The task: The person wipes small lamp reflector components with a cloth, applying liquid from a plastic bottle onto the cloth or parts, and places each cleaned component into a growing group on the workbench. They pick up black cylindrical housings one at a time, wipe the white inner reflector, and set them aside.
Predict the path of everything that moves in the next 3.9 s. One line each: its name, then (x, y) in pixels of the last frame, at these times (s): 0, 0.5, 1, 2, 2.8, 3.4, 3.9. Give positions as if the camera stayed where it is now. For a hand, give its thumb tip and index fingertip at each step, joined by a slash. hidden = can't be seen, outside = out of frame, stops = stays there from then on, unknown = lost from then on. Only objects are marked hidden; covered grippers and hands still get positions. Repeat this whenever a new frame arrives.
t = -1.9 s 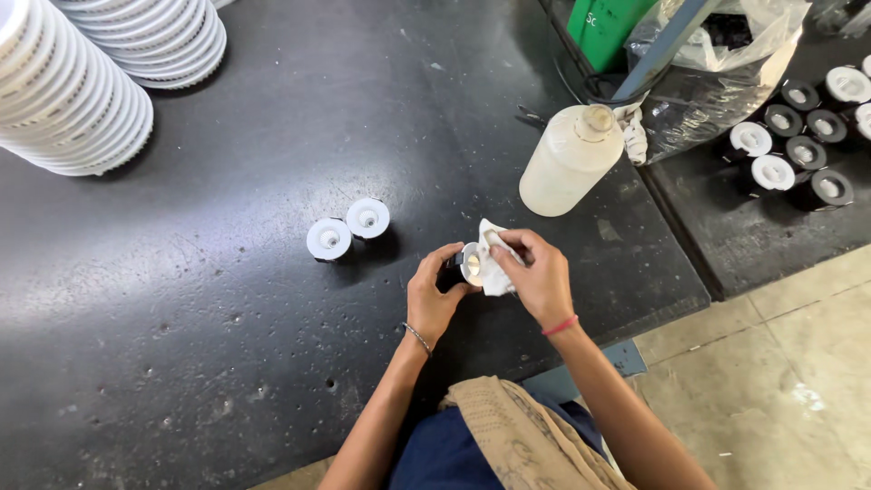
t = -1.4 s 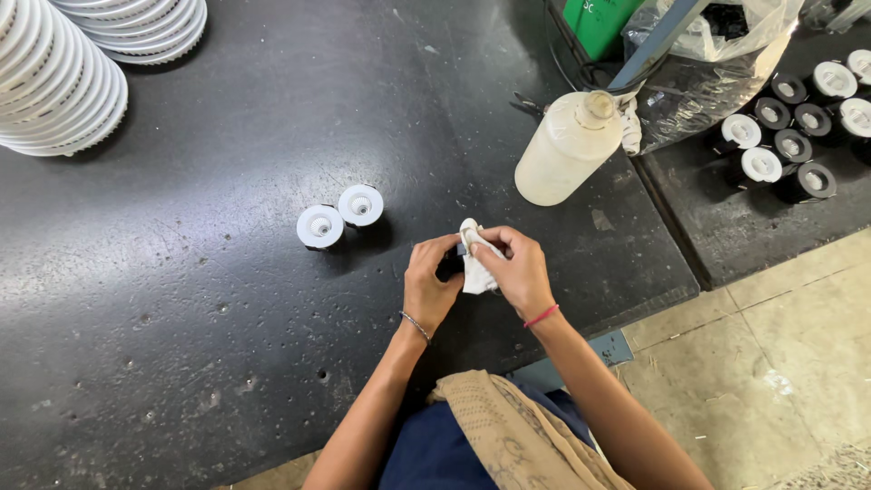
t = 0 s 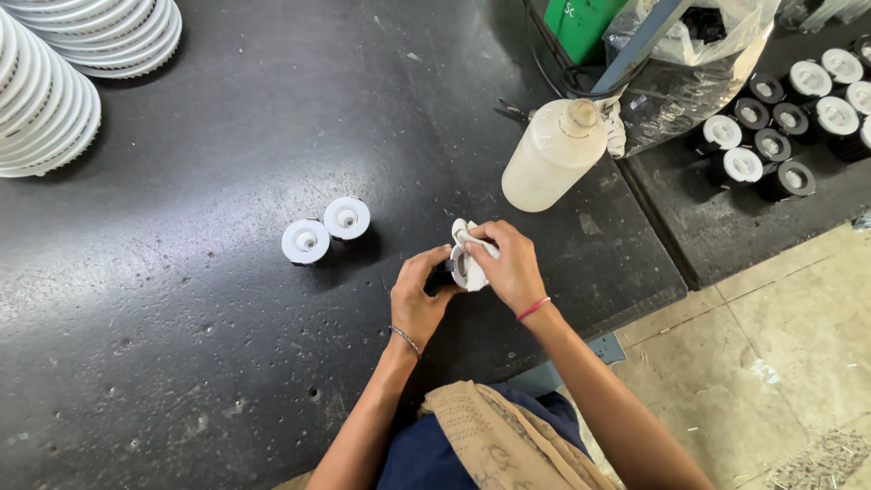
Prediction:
white wiping cloth: (471, 256) (471, 259) (474, 263) (505, 270) (443, 269) (444, 299) (418, 289)
black lamp housing with white reflector: (455, 267) (454, 267) (456, 265) (440, 277) stops
left hand: (456, 287)/(445, 251) (457, 287)/(444, 251) (460, 284)/(444, 250) (450, 305)/(412, 246) (452, 297)/(428, 268) (448, 295)/(427, 269) (450, 297)/(399, 246)
right hand: (464, 249)/(466, 237) (469, 251)/(472, 241) (476, 257)/(479, 248) (505, 268)/(504, 253) (462, 283)/(444, 267) (470, 311)/(452, 295) (453, 295)/(432, 285)

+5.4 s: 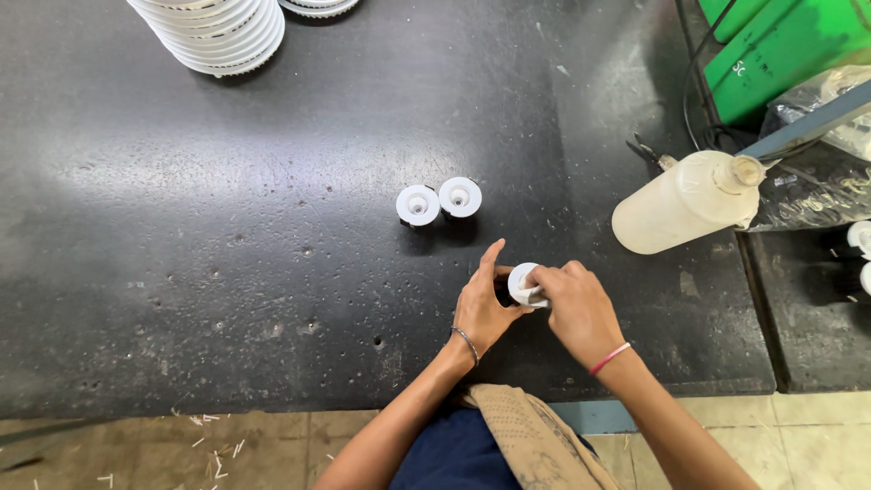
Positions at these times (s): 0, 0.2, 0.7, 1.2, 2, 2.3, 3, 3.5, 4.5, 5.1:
white wiping cloth: (532, 290) (543, 295) (591, 339) (583, 330) (572, 332) (575, 332) (582, 337) (511, 237) (488, 245) (508, 266)
black lamp housing with white reflector: (524, 283) (517, 279) (395, 242) (381, 222) (373, 188) stops
black lamp housing with white reflector: (418, 206) (418, 206) (418, 206) (418, 206) (418, 206) (418, 166) (426, 171) stops
black lamp housing with white reflector: (460, 197) (460, 197) (460, 197) (460, 197) (460, 197) (460, 197) (463, 201) (481, 238) (485, 236) (436, 224)
left hand: (530, 307)/(500, 239) (522, 300)/(487, 236) (410, 263)/(357, 227) (385, 245)/(343, 206) (413, 223)/(391, 209) (426, 209)/(409, 193) (478, 213)/(448, 192) (489, 257)/(455, 212) (491, 255)/(446, 203) (448, 242)/(406, 205)
right hand: (548, 295)/(532, 284) (547, 283)/(537, 271) (597, 330)/(587, 315) (592, 325)/(584, 306) (580, 325)/(571, 308) (583, 324)/(573, 308) (589, 328)/(578, 313) (521, 234)/(519, 219) (496, 246)/(484, 236) (527, 271)/(514, 260)

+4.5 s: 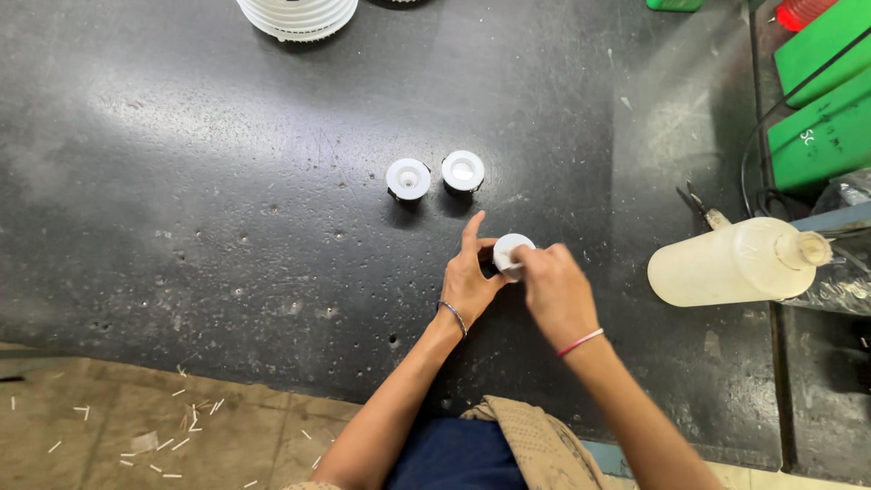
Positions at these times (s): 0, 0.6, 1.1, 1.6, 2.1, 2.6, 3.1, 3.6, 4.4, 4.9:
white wiping cloth: (514, 265) (530, 290) (626, 449) outside outside (644, 375) (581, 274) (566, 253) (557, 285) (555, 311)
black lamp housing with white reflector: (512, 255) (465, 232) (454, 227) stops
black lamp housing with white reflector: outside outside outside outside (820, 400) (567, 281) (565, 279) (563, 281) (569, 277) (570, 279)
left hand: (512, 273)/(479, 213) (472, 252)/(439, 207) (580, 319)/(579, 293) (860, 411)/(852, 350) (791, 411)/(792, 367) (561, 299)/(552, 258) (561, 300)/(552, 264) (559, 300)/(551, 269) (554, 298)/(553, 268) (554, 293)/(553, 267)
right hand: (522, 268)/(512, 255) (548, 299)/(538, 286) (628, 447)/(627, 427) outside outside (654, 369)/(652, 352) (591, 297)/(586, 276) (576, 273)/(569, 256) (572, 296)/(562, 279) (576, 320)/(564, 302)

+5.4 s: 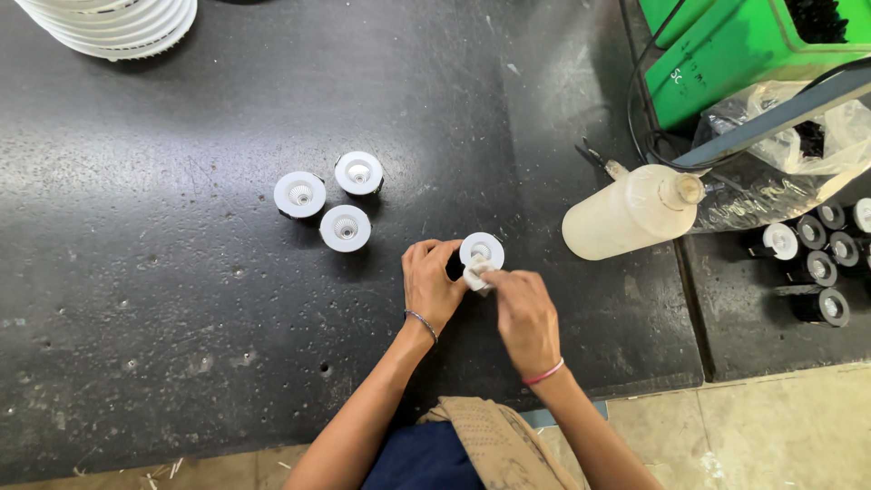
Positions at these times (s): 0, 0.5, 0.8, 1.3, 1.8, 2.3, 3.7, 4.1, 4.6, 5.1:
white wiping cloth: (478, 276) (489, 256) (484, 270) (468, 235) (462, 266) (472, 259) (550, 320) (596, 373) (664, 431) outside
black lamp housing with white reflector: (480, 253) (478, 254) (480, 254) (475, 259) (479, 252) (478, 253) (437, 225) (400, 208) (390, 207) (390, 207)
black lamp housing with white reflector: (778, 241) (778, 241) (778, 241) (778, 241) (778, 241) (778, 241) (778, 241) (778, 241) (778, 241) (761, 243)
left hand: (473, 274)/(463, 244) (478, 276)/(465, 246) (476, 277)/(465, 246) (477, 275)/(461, 249) (469, 271)/(467, 245) (478, 276)/(466, 245) (459, 259)/(465, 237) (461, 243)/(440, 212) (668, 342)/(680, 310) (755, 259)/(739, 221)
right hand: (505, 291)/(491, 271) (511, 270)/(496, 255) (506, 279)/(493, 263) (490, 241)/(480, 229) (482, 274)/(469, 260) (496, 263)/(478, 248) (555, 312)/(546, 296) (607, 369)/(600, 349) (672, 435)/(671, 414) outside/(700, 472)

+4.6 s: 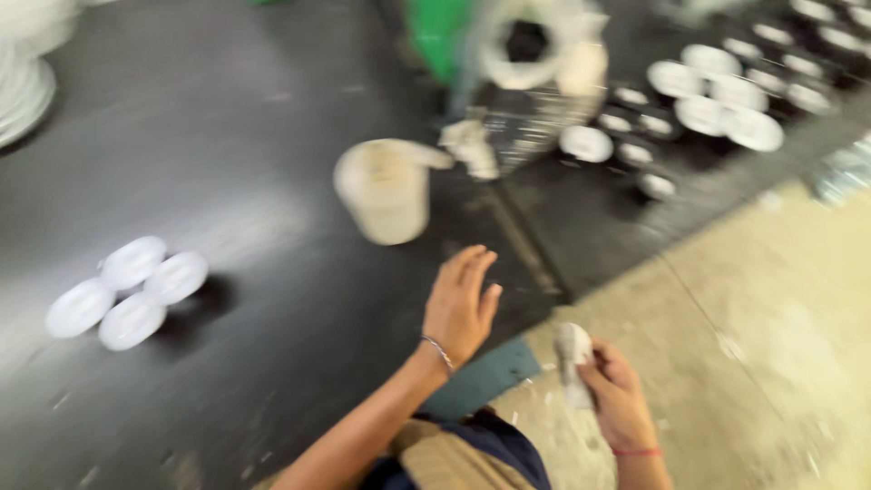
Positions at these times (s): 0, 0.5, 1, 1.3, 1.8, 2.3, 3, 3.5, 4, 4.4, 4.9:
white wiping cloth: (574, 363) (628, 418) (603, 390) (478, 325) (303, 258) (289, 247) (285, 272) (301, 283) (307, 251) (286, 253) (303, 274)
black lamp housing with white reflector: (585, 144) (578, 149) (494, 246) (325, 266) (306, 264) stops
left hand: (495, 286)/(488, 252) (592, 163)/(559, 135) (503, 264)/(475, 230) (355, 277)/(318, 258) (333, 281)/(304, 254) (333, 281)/(308, 258) (332, 280)/(287, 244) (324, 282)/(289, 247) (328, 280)/(303, 256) stops
right hand: (581, 365)/(578, 344) (633, 407)/(634, 387) (607, 377)/(605, 357) (482, 316)/(475, 300) (326, 264)/(311, 251) (310, 253)/(294, 244) (307, 270)/(289, 263) (323, 282)/(301, 268) (327, 258)/(313, 248) (310, 257)/(293, 249) (324, 266)/(300, 260)

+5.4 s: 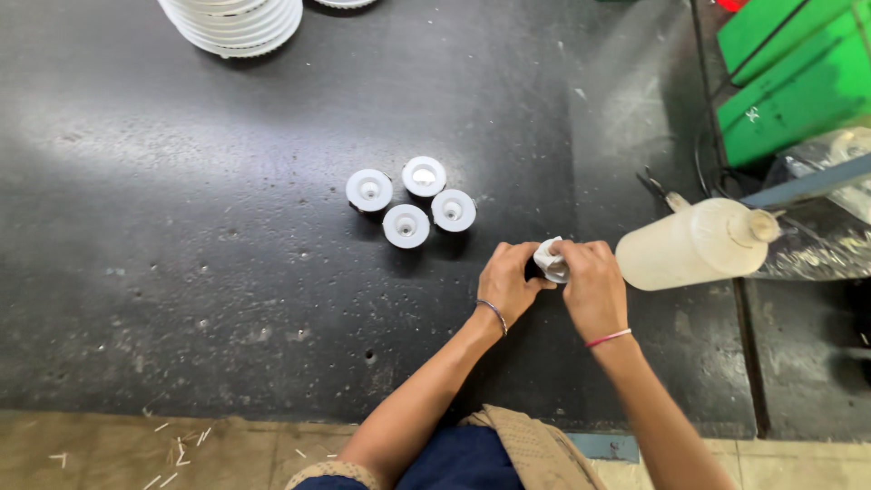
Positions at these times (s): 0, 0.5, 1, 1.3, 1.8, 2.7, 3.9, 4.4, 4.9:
white wiping cloth: (550, 257) (568, 234) (546, 276) (558, 253) (580, 332) (641, 438) (720, 451) (721, 447) (731, 470)
black lamp housing with white reflector: (551, 261) (556, 260) (556, 260) (556, 261) (560, 263) (489, 178) (535, 198) stops
left hand: (549, 283)/(544, 250) (549, 285)/(542, 251) (543, 278)/(540, 251) (547, 283)/(540, 252) (546, 290)/(532, 234) (453, 181)/(465, 150) unknown
right hand: (577, 272)/(558, 254) (591, 254)/(574, 235) (569, 278)/(552, 266) (588, 268)/(568, 249) (591, 334)/(584, 313) (653, 440)/(654, 420) (729, 449)/(724, 430) (730, 443)/(724, 423) (743, 470)/(736, 450)

